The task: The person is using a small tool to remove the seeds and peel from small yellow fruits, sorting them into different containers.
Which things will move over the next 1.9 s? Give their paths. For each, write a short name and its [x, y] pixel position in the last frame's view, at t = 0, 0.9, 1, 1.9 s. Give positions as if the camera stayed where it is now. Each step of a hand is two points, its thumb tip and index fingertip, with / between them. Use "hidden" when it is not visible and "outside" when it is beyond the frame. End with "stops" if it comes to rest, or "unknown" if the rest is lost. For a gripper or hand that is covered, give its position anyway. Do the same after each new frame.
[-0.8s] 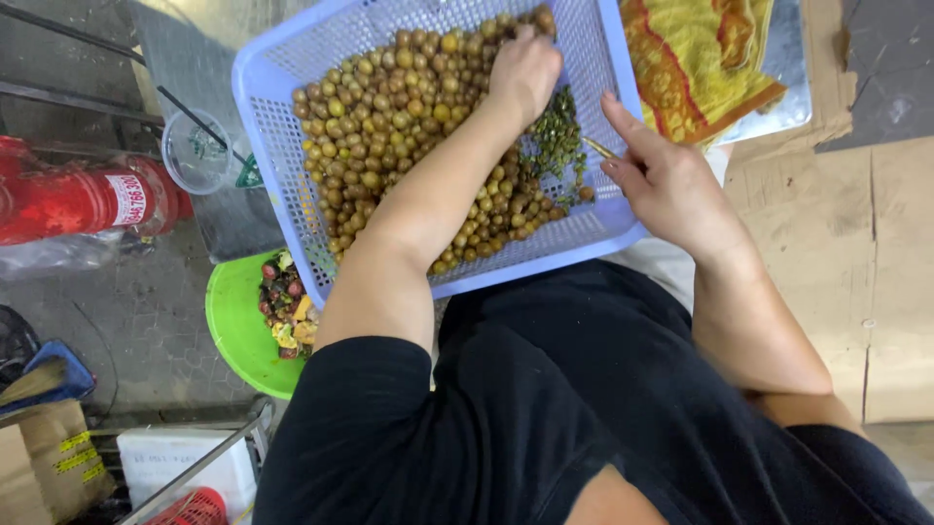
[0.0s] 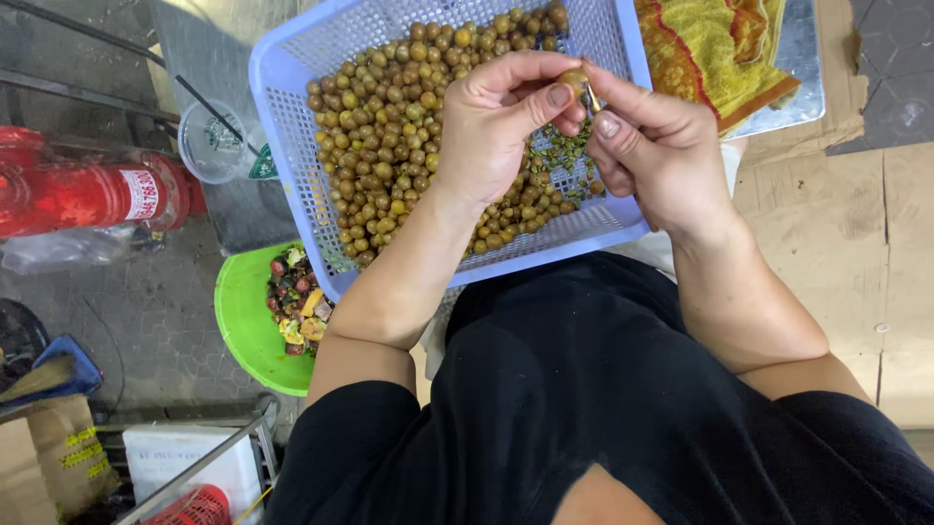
small metal tool: [591, 98] [583, 128] [587, 133] [574, 109]
right hand: [601, 119]/[591, 69] [591, 148]/[590, 96] [595, 149]/[588, 108] [582, 137]/[569, 83]

